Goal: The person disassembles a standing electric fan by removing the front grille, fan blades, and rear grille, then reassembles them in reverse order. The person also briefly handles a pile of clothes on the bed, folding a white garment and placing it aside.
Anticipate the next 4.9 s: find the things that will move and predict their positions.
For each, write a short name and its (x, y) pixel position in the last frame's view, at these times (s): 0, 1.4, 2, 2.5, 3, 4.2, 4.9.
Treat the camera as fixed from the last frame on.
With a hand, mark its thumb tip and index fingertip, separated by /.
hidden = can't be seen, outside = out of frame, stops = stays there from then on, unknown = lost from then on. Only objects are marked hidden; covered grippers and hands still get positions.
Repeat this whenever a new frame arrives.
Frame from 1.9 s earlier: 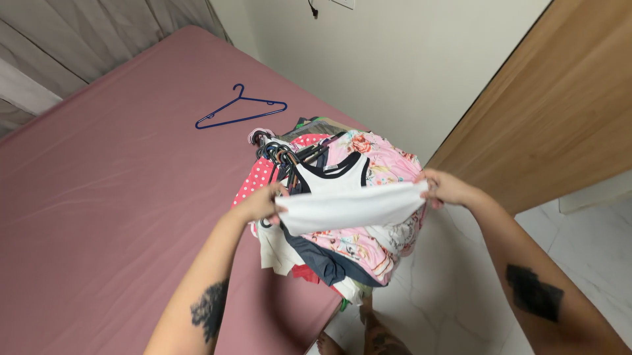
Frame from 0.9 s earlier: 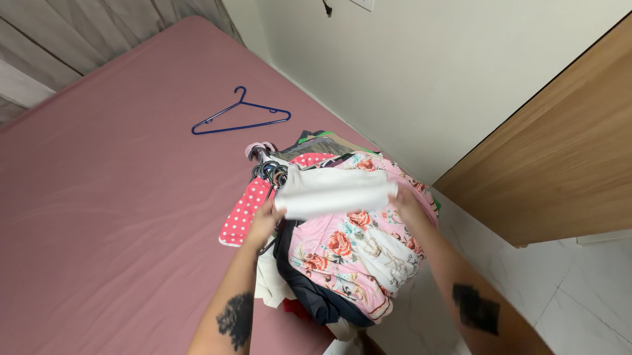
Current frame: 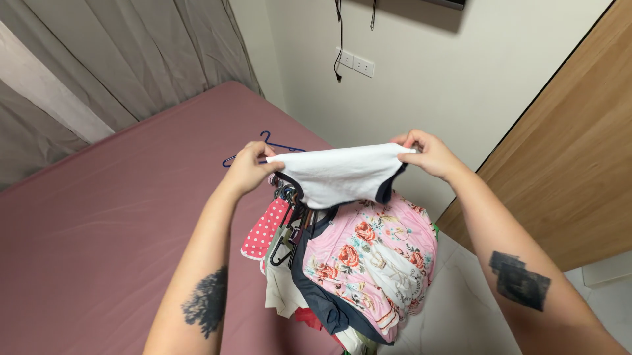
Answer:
white tank top with dark trim: (341, 175) (341, 171) (344, 194) (348, 204) (359, 207) (353, 240) (337, 206)
left hand: (282, 164)/(271, 158) (266, 152)/(271, 151) (284, 174)/(290, 147) (274, 190)/(273, 185) (298, 207)/(307, 204) (281, 221)/(284, 220) (259, 184)/(254, 176)
right hand: (400, 156)/(404, 150) (431, 151)/(435, 148) (425, 161)/(422, 154) (414, 155)/(411, 148) (393, 147)/(391, 141) (415, 208)/(408, 210) (421, 165)/(418, 156)

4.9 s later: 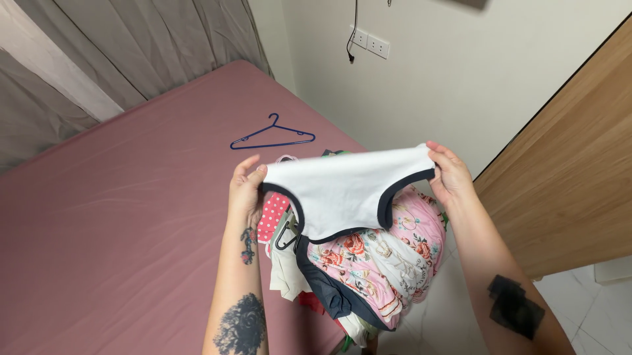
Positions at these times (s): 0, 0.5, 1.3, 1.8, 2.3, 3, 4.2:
white tank top with dark trim: (344, 192) (343, 164) (340, 209) (357, 201) (343, 199) (303, 242) (186, 221)
pink floral shirt: (385, 261) (385, 261) (385, 261) (385, 261) (385, 261) (385, 261) (369, 216)
left hand: (266, 168)/(261, 161) (256, 149)/(259, 139) (266, 175)/(261, 174) (352, 191)/(346, 184) (340, 178)/(344, 173) (243, 239)/(244, 222) (242, 233)/(246, 227)
right hand: (431, 152)/(428, 142) (426, 123)/(421, 116) (411, 155)/(408, 156) (360, 188)/(361, 192) (369, 185)/(362, 168) (301, 197)/(284, 182) (302, 187)/(298, 180)

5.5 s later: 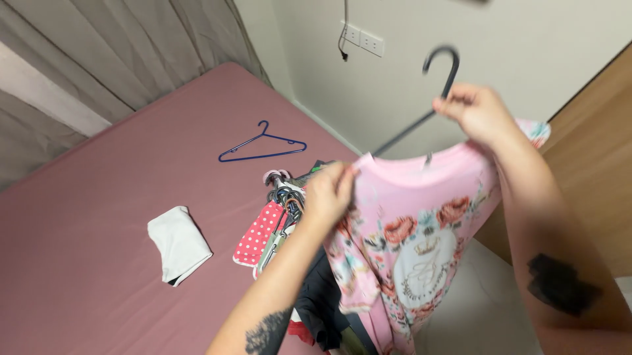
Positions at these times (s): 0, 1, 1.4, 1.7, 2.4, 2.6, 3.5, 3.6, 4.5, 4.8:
pink floral shirt: (420, 242) (374, 252) (374, 252) (374, 252) (374, 252) (374, 252) (376, 254) (385, 253) (365, 230) (375, 242)
black plastic hanger: (436, 133) (327, 104) (253, 144) (271, 141) (251, 150) stops
left hand: (355, 169)/(344, 177) (297, 155)/(291, 143) (233, 156)/(241, 160) (252, 170)/(250, 169) (237, 190)/(237, 188) (259, 201)/(260, 199) (348, 311)/(347, 302) (365, 329)/(357, 309) (319, 215)/(341, 214) (355, 256)/(357, 237)
right hand: (435, 104)/(440, 111) (365, 83)/(360, 87) (305, 179)/(308, 139) (312, 172)/(316, 145) (295, 172)/(297, 161) (325, 172)/(324, 166) (391, 254)/(390, 257) (407, 243)/(403, 246) (350, 294)/(348, 268) (377, 265)/(364, 258)

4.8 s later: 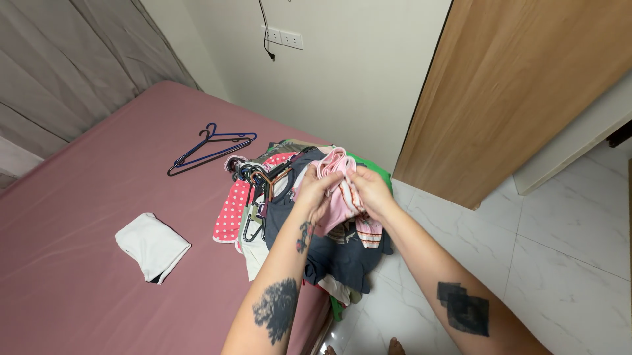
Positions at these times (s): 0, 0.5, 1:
left hand: (332, 168)/(330, 157) (326, 176)/(335, 172) (333, 183)/(339, 172)
right hand: (349, 170)/(339, 170) (362, 164)/(349, 165) (366, 165)/(354, 167)

